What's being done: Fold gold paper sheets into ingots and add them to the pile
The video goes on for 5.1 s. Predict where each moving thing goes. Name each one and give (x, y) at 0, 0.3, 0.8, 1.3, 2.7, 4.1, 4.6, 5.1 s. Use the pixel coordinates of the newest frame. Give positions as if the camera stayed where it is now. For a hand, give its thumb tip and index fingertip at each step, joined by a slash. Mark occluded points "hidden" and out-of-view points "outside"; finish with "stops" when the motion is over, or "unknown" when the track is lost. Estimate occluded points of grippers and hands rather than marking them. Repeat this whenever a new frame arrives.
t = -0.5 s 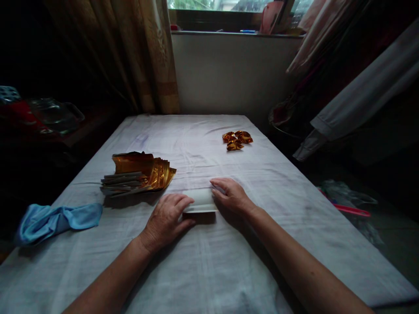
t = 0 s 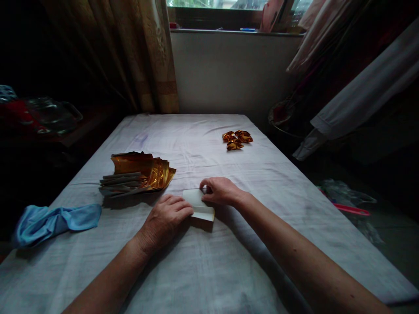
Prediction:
gold foil paper sheet with white backing: (198, 205) (199, 205) (201, 205) (198, 217) (203, 217) (201, 207) stops
left hand: (189, 212)/(193, 214) (199, 226)/(194, 214) (196, 216)/(202, 217) (186, 218)/(190, 222) (197, 239)/(198, 222) (192, 211)/(190, 213) (202, 229)/(207, 218) (205, 237)/(209, 219)
right hand: (204, 198)/(200, 191) (203, 199)/(203, 190) (208, 195)/(200, 188) (194, 196)/(191, 195) (214, 240)/(208, 219) (215, 208)/(214, 216) stops

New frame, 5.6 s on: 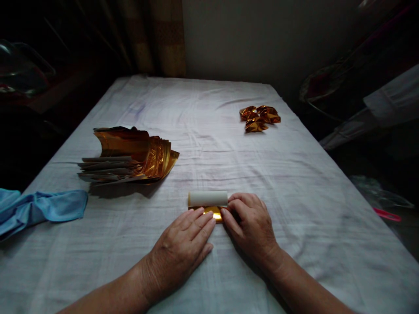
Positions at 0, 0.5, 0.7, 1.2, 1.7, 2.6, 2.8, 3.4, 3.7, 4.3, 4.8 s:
left hand: (209, 242)/(218, 221) (210, 241)/(217, 221) (209, 241)/(216, 222) (209, 239)/(214, 223) (207, 238)/(213, 224) (199, 242)/(208, 228) (186, 244)/(195, 229) (190, 204)/(186, 196) (190, 205)/(188, 200) (190, 207)/(193, 192) (191, 209)/(190, 203)
right hand: (224, 207)/(228, 215) (225, 206)/(228, 208) (227, 205)/(228, 206) (224, 207)/(225, 209) (215, 215)/(224, 210) (219, 235)/(209, 212) (219, 235)/(209, 212) (219, 235)/(209, 213) (220, 232)/(213, 213) (222, 229)/(214, 212) (222, 227)/(214, 211)

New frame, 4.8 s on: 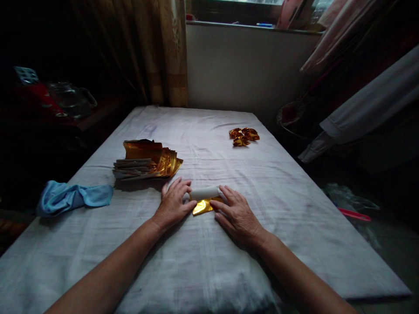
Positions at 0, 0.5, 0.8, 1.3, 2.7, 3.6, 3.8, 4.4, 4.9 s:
gold foil paper sheet with white backing: (204, 201) (207, 193) (204, 191) (204, 191) (208, 196) stops
left hand: (192, 202)/(191, 197) (193, 210)/(202, 206) (200, 207)/(201, 206) (200, 203)/(199, 200) (200, 201)/(195, 206) (200, 202)/(196, 205) (200, 202)/(196, 206) (200, 202)/(203, 203) (197, 216)/(201, 207)
right hand: (216, 215)/(211, 203) (217, 207)/(213, 198) (212, 205)/(208, 199) (207, 205)/(201, 198) (209, 203)/(210, 208) (207, 204)/(209, 207) (206, 204)/(209, 207) (212, 207)/(214, 208) (212, 207)/(213, 208)

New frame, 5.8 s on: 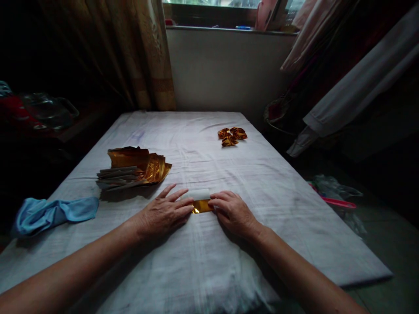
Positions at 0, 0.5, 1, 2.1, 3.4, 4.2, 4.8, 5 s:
gold foil paper sheet with white backing: (200, 201) (195, 198) (193, 199) (192, 199) (191, 199) (192, 200) (192, 203) (191, 203)
left hand: (189, 217)/(194, 211) (191, 207)/(192, 209) (187, 210)/(191, 208) (191, 226)/(195, 209) (194, 226)/(196, 211) (191, 227)/(196, 213) (182, 213)/(191, 206) (181, 211)/(186, 205)
right hand: (219, 209)/(208, 205) (209, 209)/(203, 204) (202, 209)/(199, 210) (201, 203)/(205, 208) (199, 205)/(203, 204) (200, 203)/(203, 203) (200, 214)/(195, 206) (199, 215)/(196, 207)

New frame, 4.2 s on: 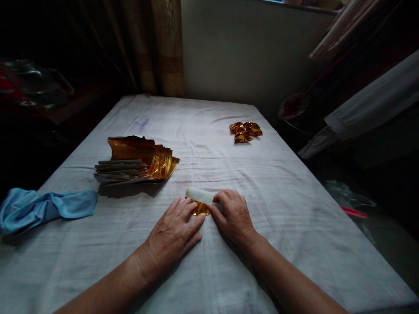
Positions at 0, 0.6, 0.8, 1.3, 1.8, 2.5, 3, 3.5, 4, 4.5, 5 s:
gold foil paper sheet with white backing: (201, 201) (201, 205) (201, 205) (200, 206) (199, 202) (199, 203) (191, 205) (196, 203) (198, 203) (203, 204) (203, 206)
left hand: (199, 232)/(206, 216) (191, 216)/(200, 209) (189, 213)/(194, 207) (194, 210)/(192, 207) (189, 204)/(189, 201) (194, 228)/(196, 204) (187, 227)/(191, 205) (192, 221)/(193, 205) (190, 223)/(194, 203) (196, 206)/(190, 206) (194, 208)/(194, 205)
right hand: (210, 205)/(213, 205) (210, 218)/(205, 209) (208, 219)/(206, 209) (205, 215)/(208, 213) (207, 200)/(207, 200) (204, 223)/(201, 199) (189, 225)/(191, 196) (200, 222)/(200, 197) (204, 221)/(203, 199) (217, 217)/(215, 196) (216, 217)/(213, 199)

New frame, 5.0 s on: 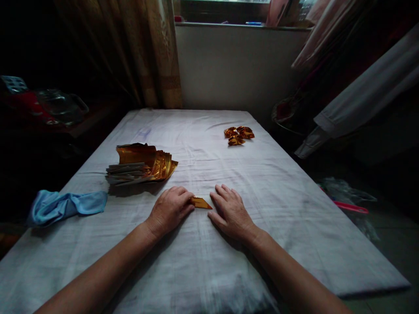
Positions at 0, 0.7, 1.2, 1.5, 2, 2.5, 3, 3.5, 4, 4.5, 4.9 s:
gold foil paper sheet with white backing: (200, 202) (198, 203) (195, 196) (194, 195) (198, 195) (204, 198) stops
left hand: (191, 204)/(192, 202) (189, 217)/(199, 207) (196, 219)/(200, 213) (194, 215)/(199, 207) (191, 212)/(196, 205) (197, 227)/(201, 214) (198, 228)/(203, 212) (198, 228)/(203, 212) (198, 226)/(205, 212) stops
right hand: (212, 212)/(209, 196) (218, 210)/(202, 199) (205, 207)/(201, 206) (211, 207)/(204, 206) (205, 206)/(204, 208) (208, 210)/(206, 211) (207, 205)/(208, 206) stops

